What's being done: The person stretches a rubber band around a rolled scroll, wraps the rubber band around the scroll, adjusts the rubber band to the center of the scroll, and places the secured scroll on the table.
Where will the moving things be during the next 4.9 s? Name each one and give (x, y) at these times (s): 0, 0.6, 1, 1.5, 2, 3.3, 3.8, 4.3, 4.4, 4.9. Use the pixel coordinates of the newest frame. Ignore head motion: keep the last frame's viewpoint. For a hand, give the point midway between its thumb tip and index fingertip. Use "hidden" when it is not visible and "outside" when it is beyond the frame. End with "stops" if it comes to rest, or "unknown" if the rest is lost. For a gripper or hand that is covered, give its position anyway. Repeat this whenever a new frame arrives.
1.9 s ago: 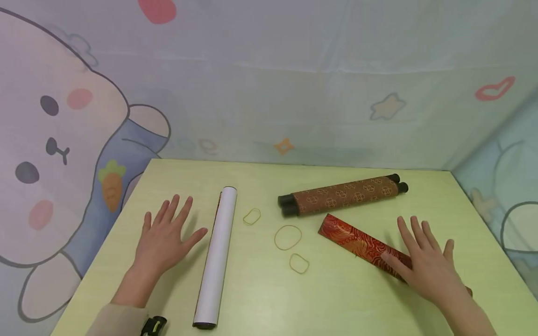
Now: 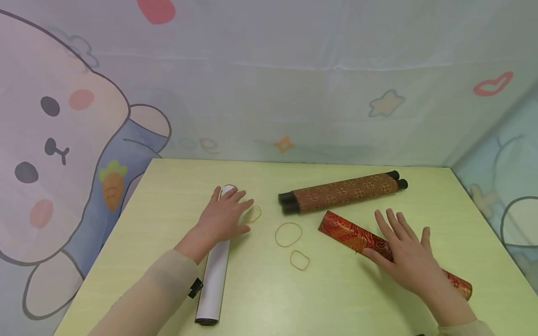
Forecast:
yellow rubber band: (253, 216) (253, 216) (256, 216) hidden hidden (275, 211) (285, 213) stops
left hand: (250, 212) (251, 216) (251, 218) (249, 216) (250, 214) (279, 205) (289, 210) (289, 210) (288, 209) (283, 208)

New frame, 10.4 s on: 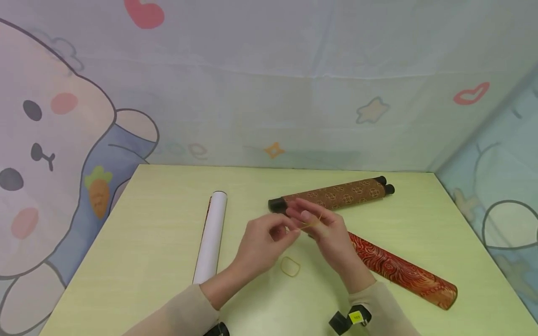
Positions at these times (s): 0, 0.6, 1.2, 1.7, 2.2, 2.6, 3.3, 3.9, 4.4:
yellow rubber band: (311, 225) (309, 221) (317, 212) (311, 212) (306, 209) stops
left hand: (293, 228) (289, 227) (292, 228) (294, 227) (291, 229) (284, 226) (243, 205) (216, 208) (215, 220)

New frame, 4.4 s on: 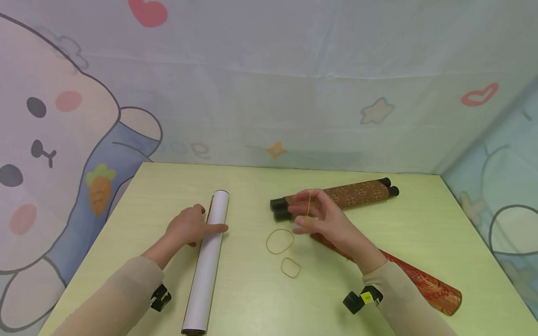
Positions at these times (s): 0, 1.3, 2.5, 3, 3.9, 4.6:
white rolled scroll with red edge: (208, 259) (206, 260) (198, 239) (223, 207) (239, 206) (238, 201)
yellow rubber band: (308, 207) (308, 212) (309, 212) (312, 204) (308, 201) (296, 200)
left hand: (216, 220) (214, 230) (221, 214) (237, 202) (250, 201) (252, 200)
right hand: (294, 206) (293, 211) (293, 210) (295, 204) (292, 201) (281, 201)

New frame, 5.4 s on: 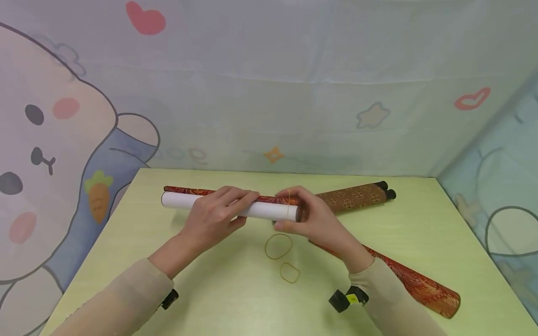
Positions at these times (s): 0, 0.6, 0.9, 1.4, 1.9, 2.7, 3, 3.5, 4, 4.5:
white rolled scroll with red edge: (233, 204) (232, 208) (233, 207) (236, 204) (247, 206) (256, 206) (258, 207) (259, 210) (271, 212) (281, 218)
yellow rubber band: (288, 207) (286, 208) (286, 205) (288, 199) (288, 191) (287, 193) (279, 201) (278, 204) (285, 201) (305, 199)
left hand: (251, 203) (252, 203) (254, 203) (256, 196) (260, 194) (268, 195) (273, 197) (271, 197) (277, 199) (293, 203)
right hand: (274, 208) (274, 208) (277, 210) (277, 214) (283, 207) (287, 203) (277, 213) (279, 208) (306, 195) (326, 191)

